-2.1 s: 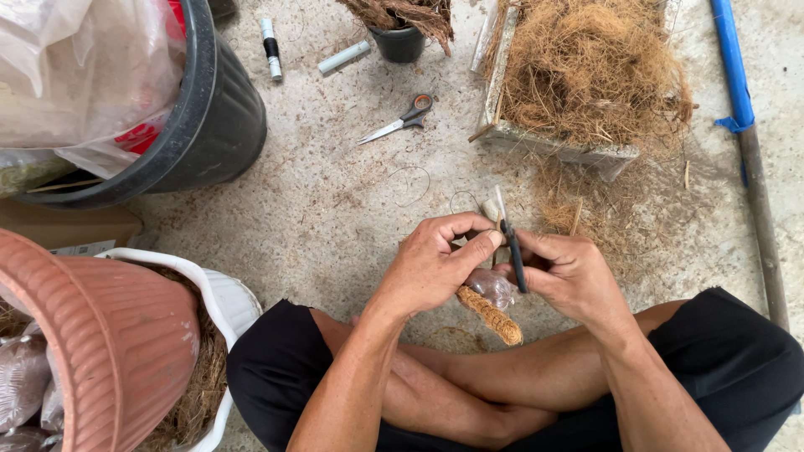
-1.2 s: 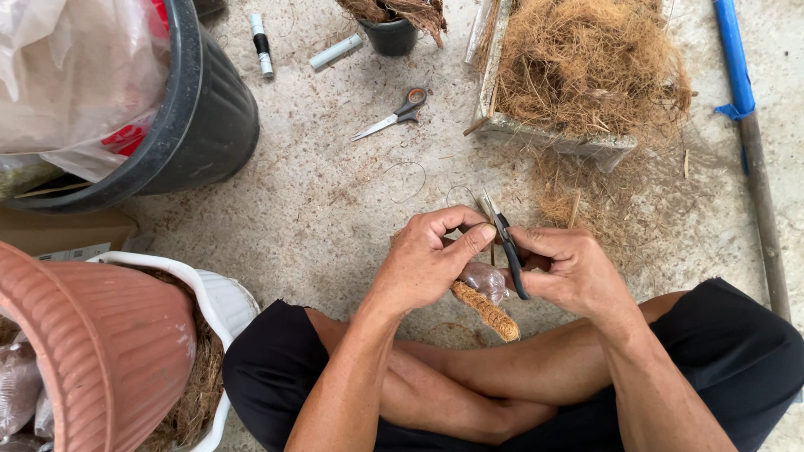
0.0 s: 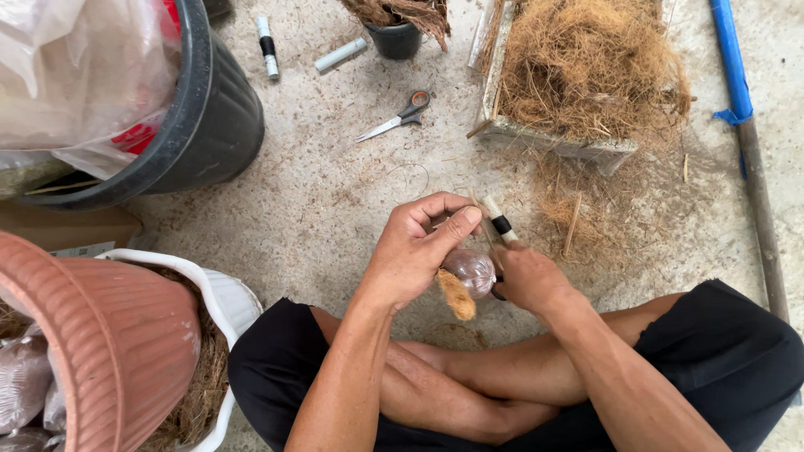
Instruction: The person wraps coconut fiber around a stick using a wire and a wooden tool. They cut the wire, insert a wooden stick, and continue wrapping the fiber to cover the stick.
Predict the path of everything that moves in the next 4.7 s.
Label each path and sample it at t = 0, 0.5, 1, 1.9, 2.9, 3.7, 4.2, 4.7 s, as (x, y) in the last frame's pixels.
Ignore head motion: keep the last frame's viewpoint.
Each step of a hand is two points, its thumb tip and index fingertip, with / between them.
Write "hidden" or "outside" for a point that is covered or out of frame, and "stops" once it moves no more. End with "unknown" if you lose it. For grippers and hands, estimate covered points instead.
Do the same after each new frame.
fiber-wrapped stick with plastic-wrapped ball: (461, 276) (450, 261) (454, 226) (464, 227) (467, 227) (469, 225) (466, 224) (478, 227)
thin wooden stick: (485, 229) (481, 236) (566, 191) (582, 185) (558, 191) (569, 186) (586, 183) hidden
left hand: (474, 215)/(483, 217) (473, 206)/(481, 212) (434, 183)/(472, 189) (440, 193)/(474, 193) (444, 192)/(476, 193) (445, 193)/(477, 190) (444, 189)/(479, 193) (452, 197)/(479, 197)
right hand: (495, 282)/(493, 256) (510, 228)/(513, 210) (561, 196)/(567, 182) (540, 194)/(543, 180) (526, 200)/(529, 185) (532, 196)/(534, 185) (544, 192)/(549, 183) (510, 220)/(500, 191)

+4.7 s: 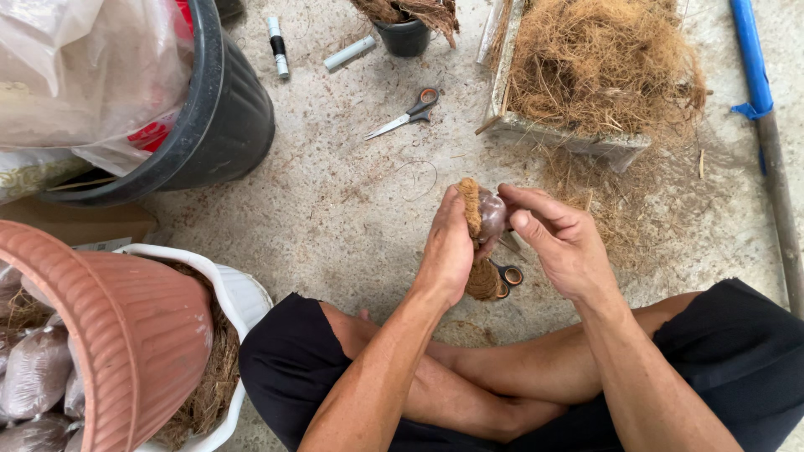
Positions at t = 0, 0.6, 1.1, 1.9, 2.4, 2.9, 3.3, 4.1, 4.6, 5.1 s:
fiber-wrapped stick with plastic-wrapped ball: (480, 226) (486, 234) (487, 235) (474, 226) (481, 216) (480, 216) (474, 217) (497, 220) (500, 213) (507, 216)
tuft of coconut fiber: hidden hidden hidden hidden (587, 8) outside (563, 171) (527, 187) (534, 186) (545, 194)
left hand: (454, 196)/(481, 196) (469, 199)/(489, 200) (468, 199)/(491, 202) (450, 192)/(478, 193) (450, 179)/(487, 188) (452, 173)/(487, 195) (438, 177)/(479, 186) (474, 189)/(492, 166) (515, 229)/(502, 170) (514, 230)/(509, 175)
right hand: (511, 219)/(501, 190) (507, 237)/(490, 204) (500, 233)/(490, 203) (547, 135)/(540, 133) (586, 14)/(580, 5) outside (580, 175)/(577, 163) (531, 202)/(539, 190) (524, 213)/(524, 175) (534, 216)/(528, 189)

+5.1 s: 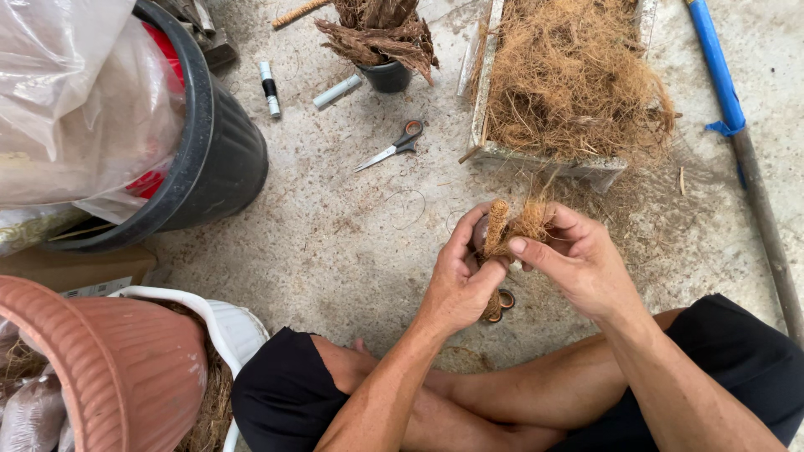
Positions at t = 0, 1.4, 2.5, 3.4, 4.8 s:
fiber-wrapped stick with plastic-wrapped ball: (494, 245) (496, 245) (507, 246) (510, 248) (510, 237)
tuft of coconut fiber: (528, 223) (548, 252) (553, 244) (544, 243) (523, 233)
left hand: (501, 258)/(494, 205) (491, 261)/(493, 203) (513, 268)/(508, 207) (511, 271)/(511, 210) (506, 262)/(497, 199)
right hand: (518, 245)/(511, 219) (527, 267)/(524, 255) (538, 259)/(530, 239) (554, 247)/(543, 231) (503, 263)/(526, 208)

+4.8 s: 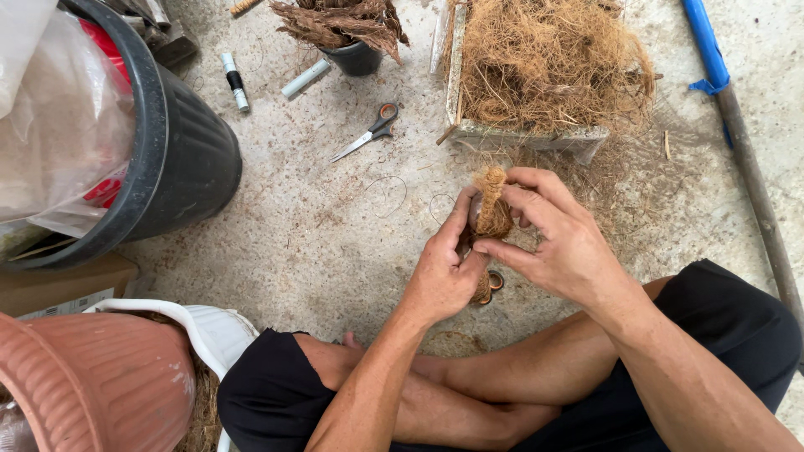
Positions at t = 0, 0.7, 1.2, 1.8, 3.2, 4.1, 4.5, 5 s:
fiber-wrapped stick with plastic-wrapped ball: (487, 220) (484, 218) (493, 225) (505, 225) (503, 272) (464, 254) (449, 248) (417, 253)
tuft of coconut fiber: (499, 215) (506, 202) (508, 205) (510, 222) (534, 263) (512, 252) (501, 258) (495, 244)
left hand: (485, 246)/(471, 181) (495, 244)/(480, 184) (501, 250)/(493, 190) (503, 252)/(489, 197) (520, 281)/(515, 245) (481, 272)/(491, 226) (484, 262)/(487, 221) (476, 258)/(478, 220)
right hand: (481, 248)/(499, 189) (506, 212)/(512, 191) (520, 204)/(519, 190) (520, 204)/(510, 190) (536, 231)/(524, 223) (544, 249)/(547, 244) (530, 291)/(509, 252) (505, 271)/(475, 246)

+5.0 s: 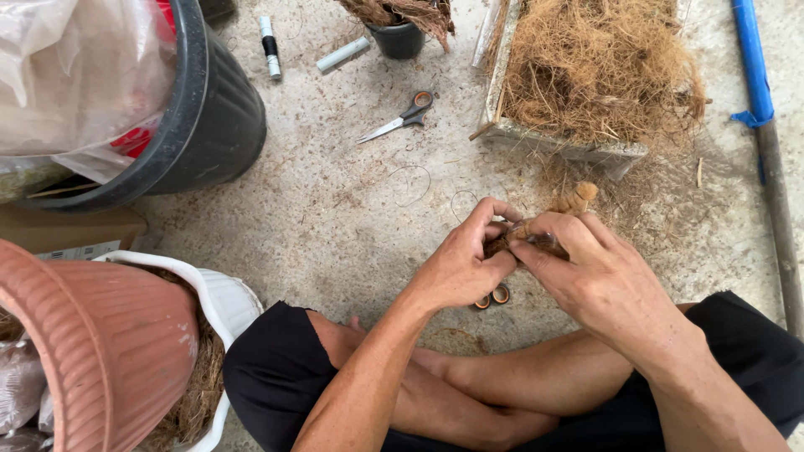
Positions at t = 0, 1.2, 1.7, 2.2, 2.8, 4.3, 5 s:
fiber-wrapped stick with plastic-wrapped ball: (528, 230) (435, 199) (395, 207) stops
tuft of coconut fiber: (534, 245) (587, 174) (546, 185) (500, 185) (412, 183) hidden hidden
left hand: (509, 257)/(516, 219) (443, 209)/(430, 190) (401, 200)/(376, 190) (507, 204)/(519, 190) (398, 166)/(411, 154) (450, 191)/(439, 153) (527, 239)/(565, 174)
right hand: (543, 273)/(517, 244) (601, 197)/(606, 187) (556, 206)/(564, 200) (511, 216)/(509, 204) (540, 205)/(539, 195) (502, 249)/(473, 207) (605, 190)/(570, 146)

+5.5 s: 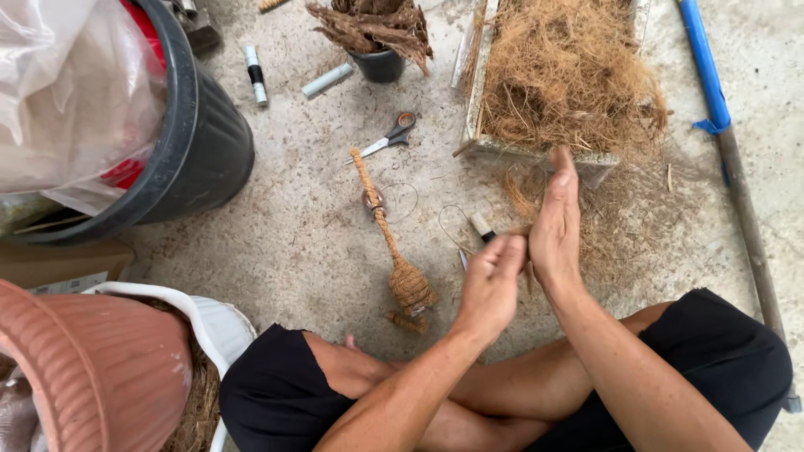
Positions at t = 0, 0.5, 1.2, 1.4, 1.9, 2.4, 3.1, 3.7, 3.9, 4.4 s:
fiber-wrapped stick with plastic-wrapped ball: (383, 226) (383, 226) (383, 226) (383, 226) (383, 226) (383, 226) (383, 226) (383, 226) (407, 216) (476, 236)
tuft of coconut fiber: (518, 236) (472, 225) (422, 212) (419, 219) (422, 227) stops
small tuft of coconut fiber: (516, 196) (511, 197) (510, 205) (496, 208) hidden hidden (453, 212) (470, 209) (489, 196) (488, 209)
left hand: (521, 240)/(536, 234) (438, 204)/(453, 203) (431, 216)/(440, 217) (431, 215)/(395, 203) (453, 210)/(445, 178) (469, 215)/(480, 184) (454, 210)/(451, 191) (392, 214)/(364, 207) (418, 213)/(394, 196) (462, 238)/(470, 201)
right hand: (563, 179)/(565, 149) (510, 204)/(519, 194) (524, 203)/(517, 191) (509, 208)/(505, 189) (495, 252)/(467, 223) (517, 250)/(494, 205) (470, 222)/(470, 199) (485, 215)/(483, 199) (505, 203)/(507, 195) (517, 209)/(512, 196)

